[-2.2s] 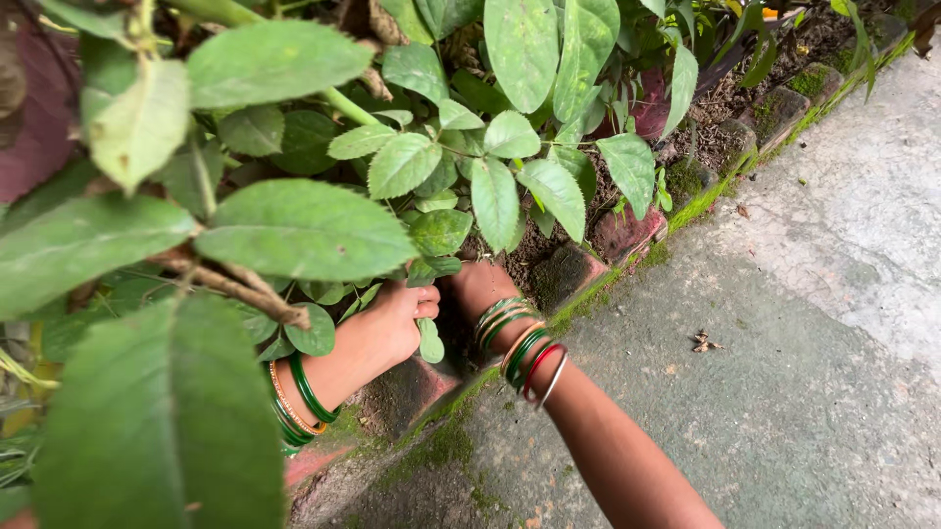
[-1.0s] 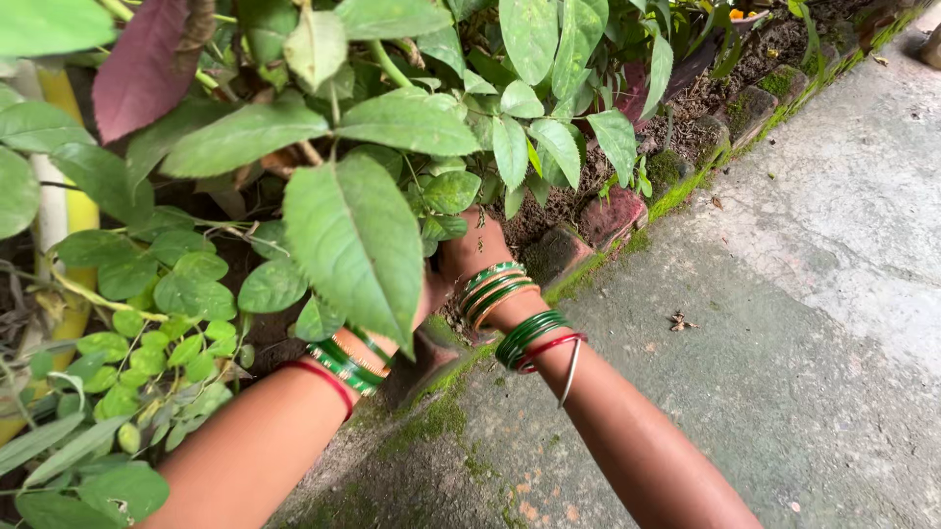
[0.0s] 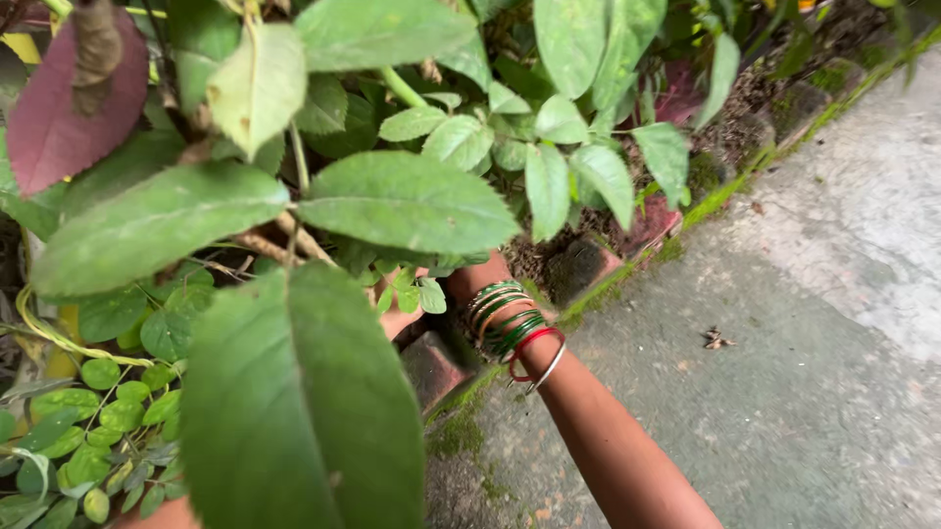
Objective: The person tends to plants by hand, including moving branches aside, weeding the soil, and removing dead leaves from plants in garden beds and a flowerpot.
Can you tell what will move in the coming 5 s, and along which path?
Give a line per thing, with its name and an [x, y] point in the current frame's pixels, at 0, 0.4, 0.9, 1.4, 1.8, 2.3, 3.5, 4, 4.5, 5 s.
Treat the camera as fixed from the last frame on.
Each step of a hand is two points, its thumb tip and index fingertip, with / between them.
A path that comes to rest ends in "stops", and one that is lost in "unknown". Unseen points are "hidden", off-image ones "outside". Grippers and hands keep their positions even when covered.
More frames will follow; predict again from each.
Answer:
bunch of plucked leaves and weeds: [431, 295] [416, 288] [419, 292] [420, 305] hidden hidden outside outside [828, 245] [774, 263]
left hand: [410, 241]/[425, 246] [392, 253]/[409, 258] [379, 259]/[398, 263] [388, 259]/[410, 264] [437, 236]/[462, 242] [492, 229]/[520, 234] outside outside [821, 166]/[812, 183] [744, 199]/[746, 213]
right hand: [449, 260]/[443, 231] [430, 283]/[427, 265] [473, 271]/[474, 249] [445, 298]/[438, 291] [498, 241]/[502, 222] [486, 274]/[494, 284] unknown

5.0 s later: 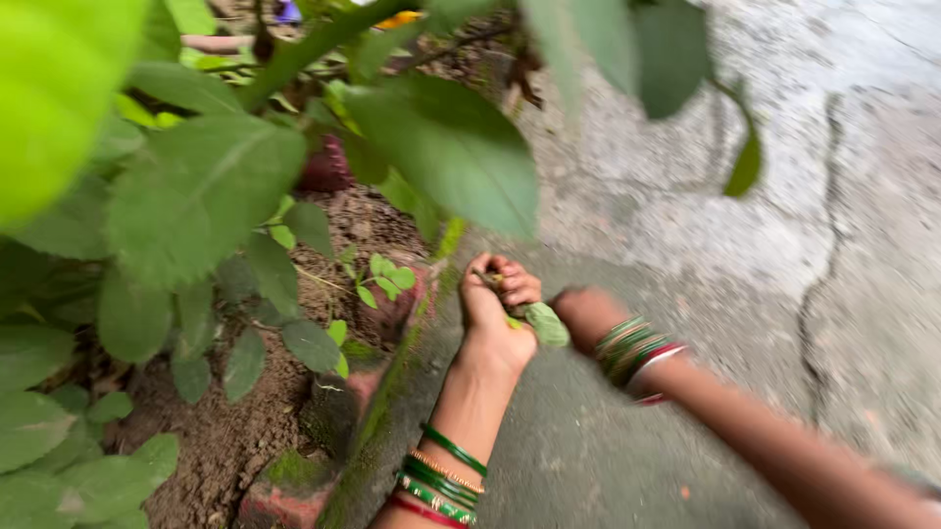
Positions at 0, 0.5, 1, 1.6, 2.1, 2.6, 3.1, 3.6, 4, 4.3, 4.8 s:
bunch of plucked leaves and weeds: [534, 314] [536, 219] [338, 190] [323, 261] [270, 228] [239, 219] [43, 250] [19, 293] outside outside outside
left hand: [490, 258]/[493, 275] [497, 172]/[511, 166] [281, 218]/[280, 225] [250, 165]/[259, 178] [179, 104]/[189, 146] [123, 78]/[142, 119] outside outside outside outside outside
right hand: [568, 325]/[559, 321] [496, 129]/[459, 97] [340, 174]/[304, 141] [335, 175]/[283, 59] [332, 39]/[319, 11] outside outside outside outside outside outside

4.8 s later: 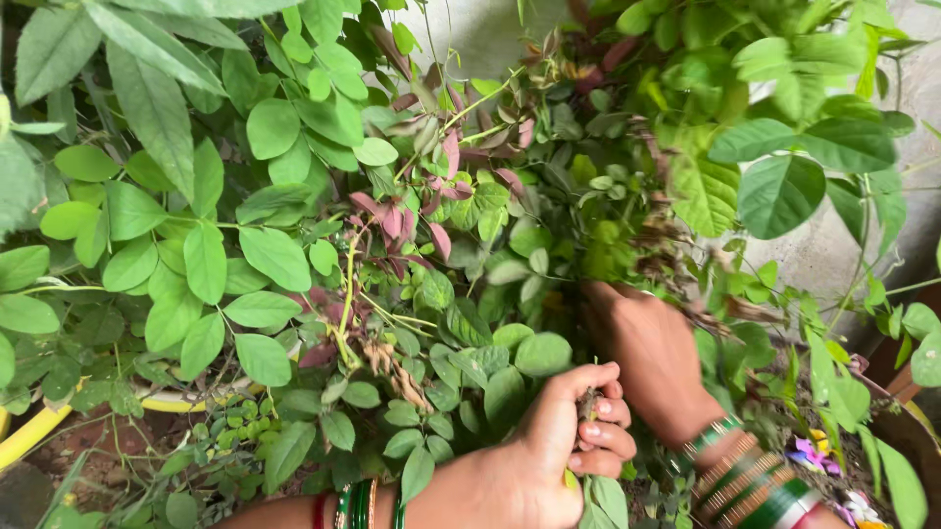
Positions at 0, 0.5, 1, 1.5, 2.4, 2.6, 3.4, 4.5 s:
bunch of plucked leaves and weeds: [595, 489] [592, 482] [596, 480] [592, 486] [553, 411] [549, 415] [551, 403] [559, 401]
dry branch with dead brown leaves: [679, 276] [690, 282] [639, 274] [589, 278] [647, 338] [647, 338] [657, 314] outside
left hand: [612, 371]/[598, 392] [619, 369]/[605, 395] [614, 356]/[600, 381] [610, 359]/[594, 382] [551, 285]/[544, 310] [545, 286]/[536, 310] [559, 306]/[572, 316] [567, 313]/[581, 319]
right hand: [589, 316]/[591, 301] [621, 359]/[622, 346] [578, 298]/[575, 293] [512, 312]/[513, 311] [596, 443]/[593, 419] [658, 471]/[633, 426] [659, 356]/[669, 340] outside

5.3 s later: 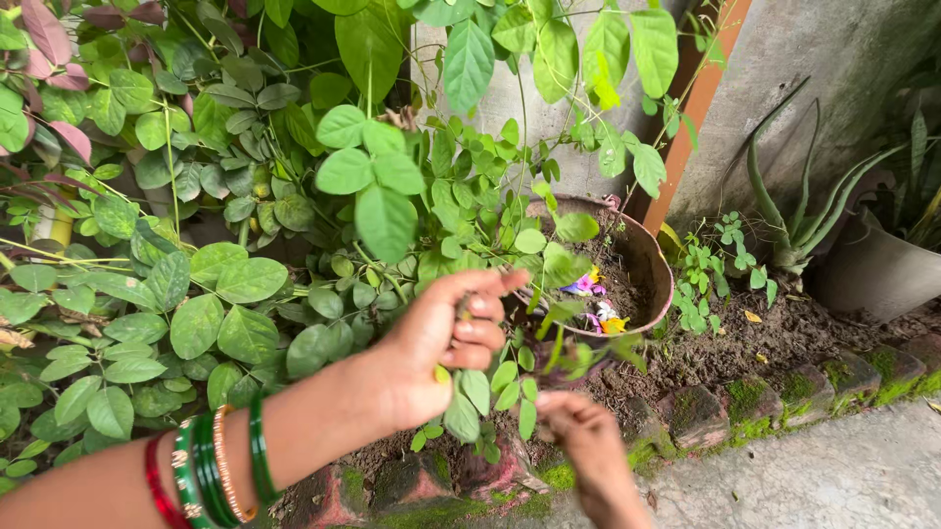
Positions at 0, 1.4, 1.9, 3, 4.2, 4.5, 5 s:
bunch of plucked leaves and weeds: [465, 389] [479, 335] [489, 351] [492, 360] [493, 359] [491, 363] [488, 367]
dry branch with dead brown leaves: hidden [674, 435] [676, 399] [748, 418] [741, 484] [728, 472] [713, 458]
left hand: [498, 279]/[520, 277] [486, 257]/[506, 260] [511, 270]/[521, 278] [515, 276]/[531, 284] [515, 272]/[511, 285] [512, 275]/[519, 285] [510, 281]/[526, 285]
right hand: [548, 406]/[540, 406] [697, 466]/[689, 464] [662, 426]/[670, 445] [706, 467]/[715, 475] [511, 325]/[499, 311] [507, 333]/[504, 309] [505, 330]/[496, 327]

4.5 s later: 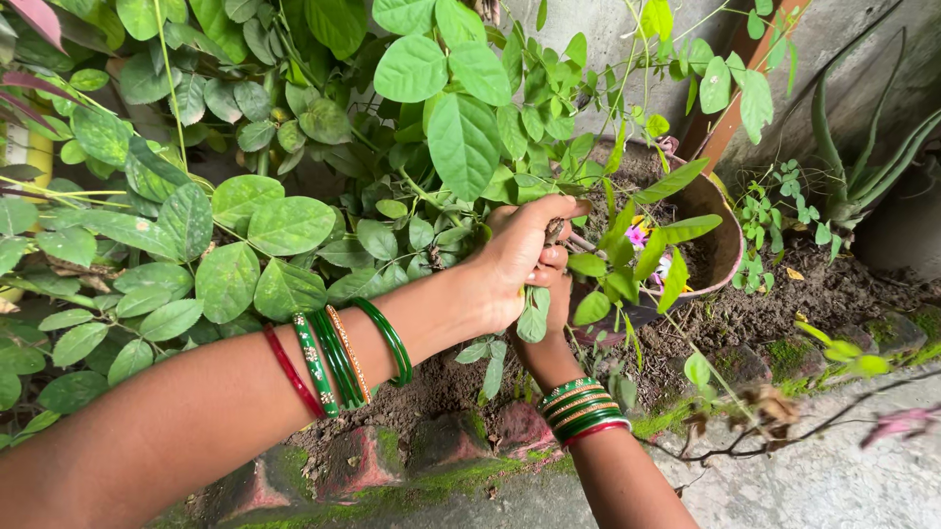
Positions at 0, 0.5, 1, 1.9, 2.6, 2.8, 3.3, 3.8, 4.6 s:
bunch of plucked leaves and weeds: [534, 301] [529, 305] [527, 307] [530, 308] [520, 305] [517, 309] [514, 309] [508, 315] [486, 338]
dry branch with dead brown leaves: [773, 426] [756, 411] [767, 364] [781, 326] [720, 276] [709, 290] [791, 397] [698, 296] [730, 263]
left hand: [568, 201]/[572, 214] [563, 208]/[579, 215] [561, 207]/[580, 213] [573, 215]/[585, 226] [559, 214]/[581, 216] [558, 215]/[580, 219] [566, 226]/[573, 238] [570, 233]/[585, 244] [542, 261]/[559, 270]
right hand: [536, 272]/[535, 245] [533, 269]/[522, 265] [514, 295]/[521, 280] [513, 283]/[516, 277] [492, 300]/[501, 285] [489, 306]/[497, 284] [525, 286]/[529, 279] [525, 307]/[516, 288] [518, 347]/[515, 336]

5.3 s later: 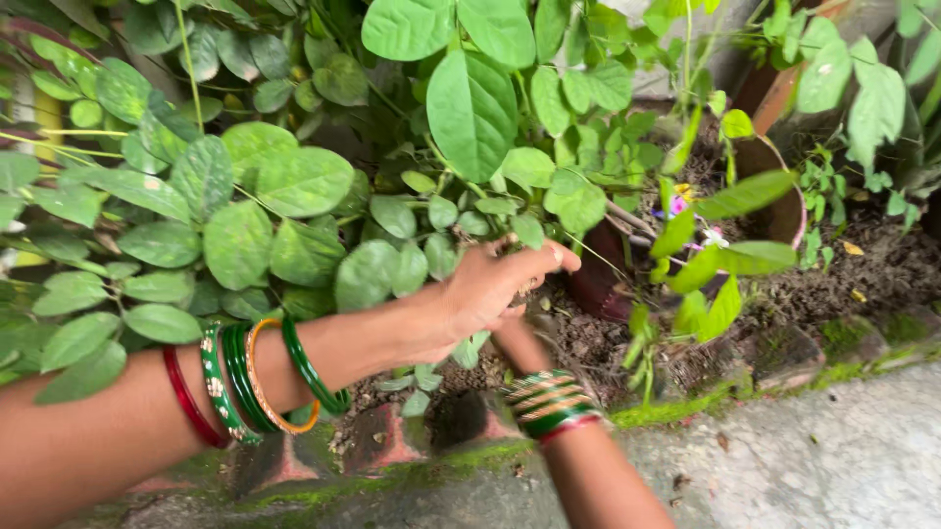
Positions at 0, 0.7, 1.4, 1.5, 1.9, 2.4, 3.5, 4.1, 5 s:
bunch of plucked leaves and weeds: [473, 339] [481, 347] [603, 336] [610, 342] [666, 261] [656, 315] [620, 281] [619, 307] [498, 439]
dry branch with dead brown leaves: [796, 371] [807, 511] [748, 486] [742, 486] outside outside hidden hidden hidden
left hand: [554, 258]/[569, 274] [567, 275]/[575, 291] [607, 360]/[610, 335] [626, 371]/[634, 325] [702, 295]/[668, 305] [729, 197]/[717, 230] [714, 124]/[747, 136] [716, 149]/[752, 159] [581, 364]/[589, 380]
right hand: [483, 252]/[495, 246] [503, 278]/[507, 273] [485, 296]/[496, 283] [493, 311]/[504, 296] [569, 337]/[563, 327] [614, 286]/[625, 274] [565, 257]/[570, 247] [597, 232]/[600, 222] [519, 321]/[514, 312]

